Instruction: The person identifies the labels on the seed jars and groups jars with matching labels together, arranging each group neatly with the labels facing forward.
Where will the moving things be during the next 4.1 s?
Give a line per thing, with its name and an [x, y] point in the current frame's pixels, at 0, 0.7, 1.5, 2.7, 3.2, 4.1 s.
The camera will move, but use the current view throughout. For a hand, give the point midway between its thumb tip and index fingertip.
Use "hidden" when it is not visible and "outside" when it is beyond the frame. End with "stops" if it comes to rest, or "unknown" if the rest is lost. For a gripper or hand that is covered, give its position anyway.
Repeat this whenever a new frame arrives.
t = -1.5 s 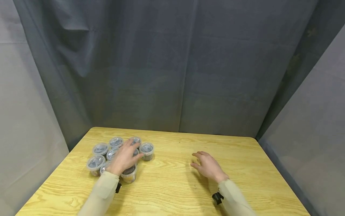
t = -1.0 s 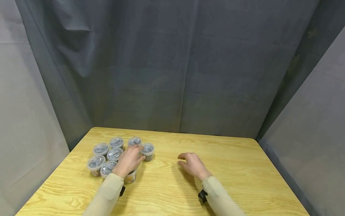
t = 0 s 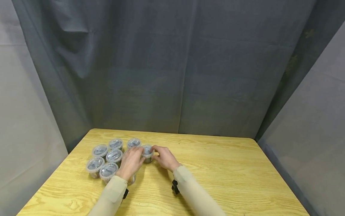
seed jar with teal label: [148, 153] [152, 153] [167, 151] [174, 150] stops
left hand: [150, 155] [156, 153] [169, 147] [176, 150] [177, 152] [178, 152]
right hand: [157, 153] [161, 155] [178, 151] [187, 152] stops

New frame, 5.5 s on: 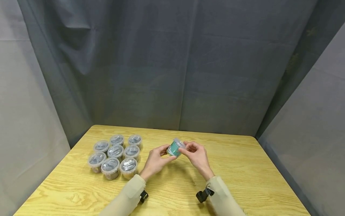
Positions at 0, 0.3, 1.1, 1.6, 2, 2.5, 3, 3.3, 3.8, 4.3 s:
seed jar with teal label: [176, 148] [177, 148] [177, 147] [175, 148] [177, 146] [184, 149] [185, 153] [187, 153] [194, 150] [199, 148]
left hand: [178, 149] [178, 148] [180, 149] [180, 149] [182, 148] [186, 143] [191, 147] [193, 149] [198, 148] [201, 145]
right hand: [187, 148] [189, 148] [188, 147] [187, 148] [190, 146] [193, 147] [194, 151] [196, 151] [201, 151] [206, 148]

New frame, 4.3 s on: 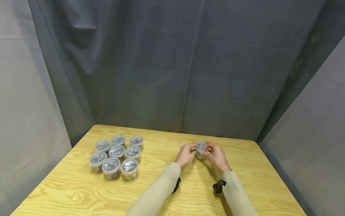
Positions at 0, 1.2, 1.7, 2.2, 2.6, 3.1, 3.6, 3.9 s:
left hand: [202, 148] [203, 150] [202, 150] [199, 147] [194, 145] [183, 146] [174, 151] [166, 149]
right hand: [207, 151] [211, 151] [210, 151] [213, 147] [209, 145] [202, 149] [193, 152] [187, 155]

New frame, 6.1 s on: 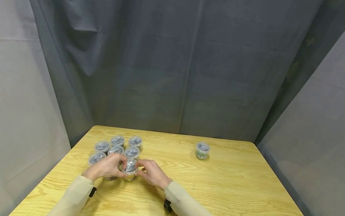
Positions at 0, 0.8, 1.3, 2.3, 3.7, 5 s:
seed jar with orange label: [130, 169] [138, 164] [145, 160] [157, 154] [164, 151] [166, 152]
left hand: [131, 171] [140, 165] [150, 159] [161, 150] [166, 152] [169, 153]
right hand: [140, 169] [148, 164] [155, 160] [168, 154] [176, 151] [178, 150]

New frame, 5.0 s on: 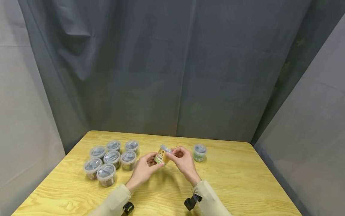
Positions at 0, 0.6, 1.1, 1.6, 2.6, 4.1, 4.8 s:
seed jar with orange label: [163, 155] [165, 155] [173, 160] [183, 166] [200, 166] [203, 167] [203, 167]
left hand: [166, 156] [168, 156] [176, 152] [186, 161] [202, 164] [206, 164] [206, 162]
right hand: [175, 152] [176, 152] [184, 158] [191, 163] [207, 166] [211, 167] [210, 164]

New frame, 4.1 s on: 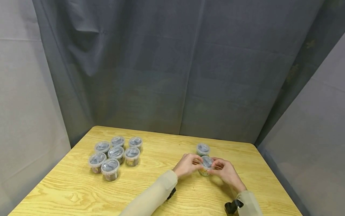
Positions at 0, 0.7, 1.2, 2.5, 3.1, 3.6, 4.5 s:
left hand: [208, 163] [208, 162] [201, 158] [166, 158] [145, 153] [138, 153] [137, 159]
right hand: [213, 166] [213, 163] [212, 156] [180, 161] [164, 162] [151, 161] [143, 156]

